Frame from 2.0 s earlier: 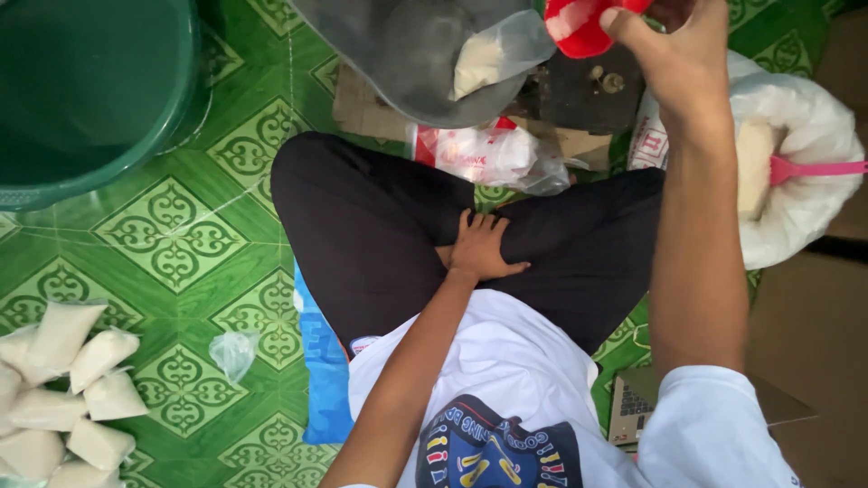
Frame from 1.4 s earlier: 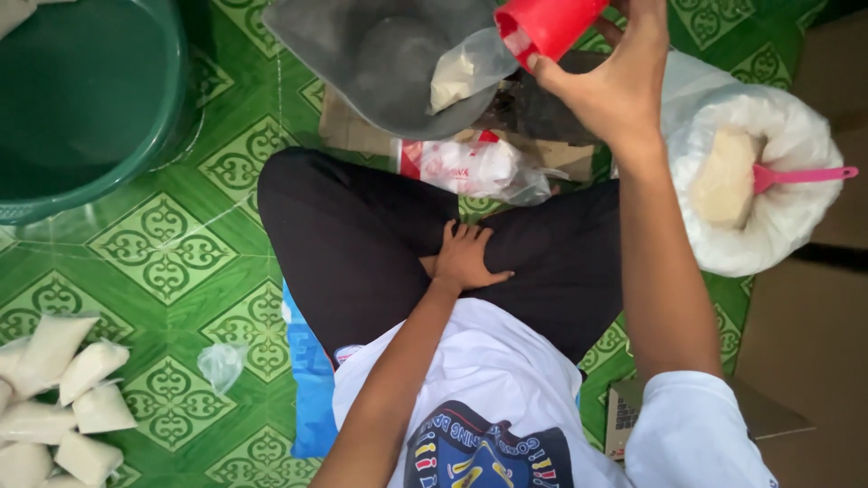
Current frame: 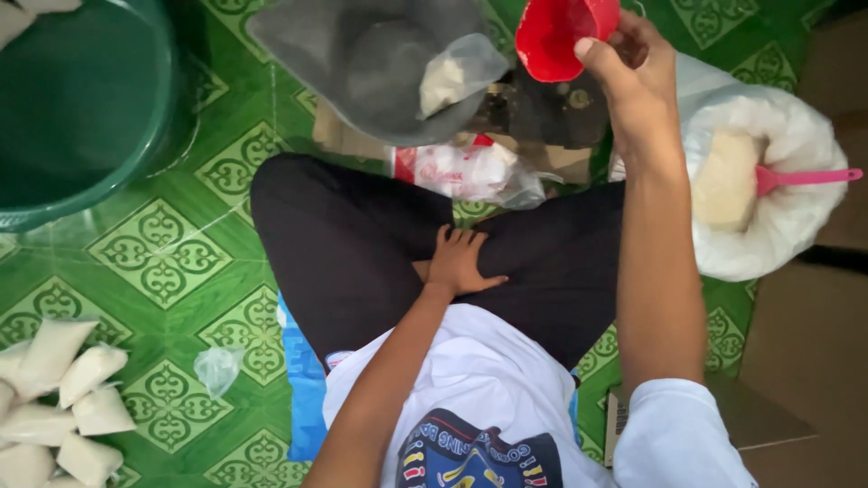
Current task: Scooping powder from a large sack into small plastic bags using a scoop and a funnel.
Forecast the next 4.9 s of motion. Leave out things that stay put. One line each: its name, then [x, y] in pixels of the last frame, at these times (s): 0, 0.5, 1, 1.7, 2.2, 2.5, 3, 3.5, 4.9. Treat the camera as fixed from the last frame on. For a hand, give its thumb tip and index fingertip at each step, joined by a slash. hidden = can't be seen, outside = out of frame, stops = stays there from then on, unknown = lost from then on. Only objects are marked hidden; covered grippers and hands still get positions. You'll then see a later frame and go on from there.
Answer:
red plastic cup: [566, 33] [816, 124] [818, 186] outside outside outside outside outside [824, 180]
left hand: [507, 281]/[487, 238] [505, 276]/[486, 237] [499, 254]/[490, 249] [716, 211]/[795, 166] [758, 214]/[798, 173] [749, 188]/[749, 192] [716, 161]/[727, 165] [717, 158]/[733, 157] [745, 161]/[721, 158]
right hand: [584, 46]/[592, 11] [783, 138]/[780, 120] [750, 193]/[790, 197] [794, 195]/[827, 181] [796, 197]/[830, 186] [794, 196]/[829, 187] [783, 201]/[866, 183] [757, 193]/[830, 186] [719, 197]/[763, 191]

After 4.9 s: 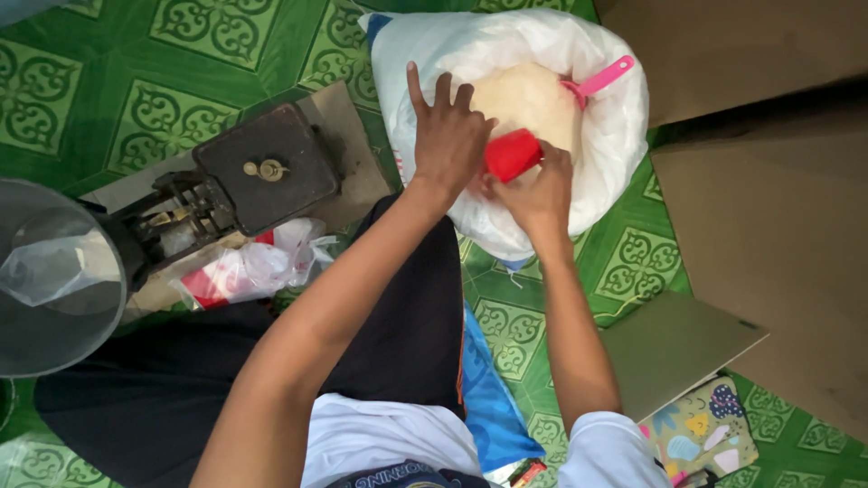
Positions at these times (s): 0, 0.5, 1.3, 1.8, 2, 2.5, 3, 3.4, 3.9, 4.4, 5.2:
red plastic cup: [513, 155] [527, 131] [509, 135] [509, 135] [509, 135] [509, 135] [511, 130] [515, 130] [509, 133] [299, 207] outside
left hand: [497, 122]/[473, 131] [481, 127]/[478, 136] [574, 186]/[588, 143] [663, 133]/[636, 48] [609, 186]/[629, 108] [429, 237]/[428, 206] [343, 356]/[324, 327] [334, 372]/[318, 381] [338, 370]/[334, 395] [338, 363]/[335, 381] [337, 356]/[336, 373]
right hand: [487, 179]/[534, 142] [502, 147]/[547, 127] [612, 130]/[567, 104] [681, 146]/[656, 82] [688, 128]/[634, 73] [516, 150]/[561, 110] [503, 142]/[546, 104] [548, 123]/[555, 98] [563, 114]/[557, 114] [461, 111]/[476, 95] [42, 240]/[48, 179]

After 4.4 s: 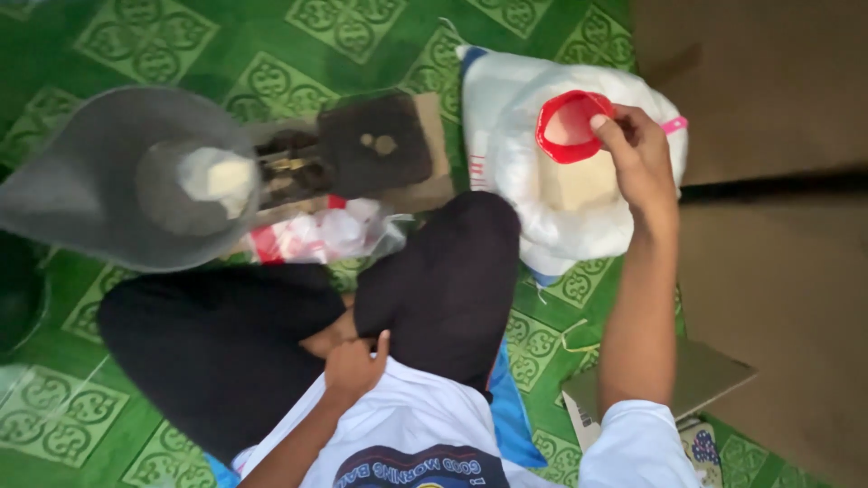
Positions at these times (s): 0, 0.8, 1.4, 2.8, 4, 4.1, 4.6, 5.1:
red plastic cup: [575, 125] [15, 214] outside outside outside outside outside outside
right hand: [596, 117]/[597, 112] [289, 133]/[306, 88] [218, 163]/[223, 99] [193, 183]/[166, 118] [197, 181]/[180, 122] [197, 182]/[179, 121] [192, 183]/[192, 125] [187, 183]/[181, 127]

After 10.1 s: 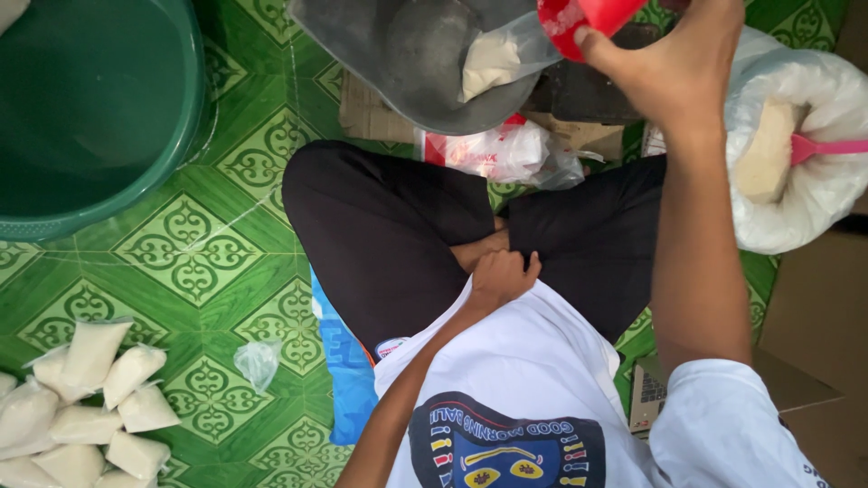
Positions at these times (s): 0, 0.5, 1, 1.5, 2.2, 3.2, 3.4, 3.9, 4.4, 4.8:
red plastic cup: [589, 18] [681, 20] [867, 103] outside outside outside outside [854, 158] stops
left hand: [536, 255]/[514, 273] [534, 255]/[509, 273] [584, 243]/[572, 251] [794, 178]/outside [837, 160]/[843, 152] [781, 133]/[812, 95] [786, 151]/[864, 120] [834, 151]/outside [853, 133]/[828, 104] [847, 169]/[800, 143]
right hand: [595, 21]/outside [713, 21]/[732, 10] outside outside outside [839, 163]/outside [836, 166]/outside [819, 174]/outside [817, 178]/outside [833, 176]/outside

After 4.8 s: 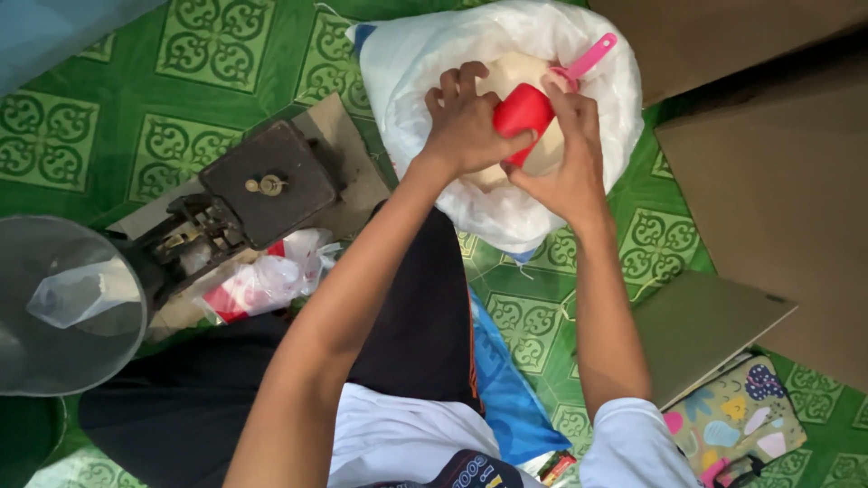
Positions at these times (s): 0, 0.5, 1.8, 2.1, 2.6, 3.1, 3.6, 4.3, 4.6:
red plastic cup: [522, 119] [515, 115] [521, 105] [520, 111] [526, 122] [521, 119] [515, 109] [522, 124] [509, 131]
left hand: [534, 136]/[498, 121] [525, 114]/[494, 125] [525, 100]/[502, 119] [525, 109]/[500, 123] [528, 129]/[507, 126] [522, 125]/[505, 126] [523, 123]/[493, 118] [502, 111]/[485, 95] [484, 116]/[490, 110]
right hand: [510, 164]/[547, 79] [503, 181]/[546, 92] [528, 180]/[554, 115] [547, 179]/[568, 103] [579, 146]/[532, 74] [556, 137]/[539, 94] [557, 124]/[562, 100] [494, 157]/[553, 89] [517, 138]/[534, 125]

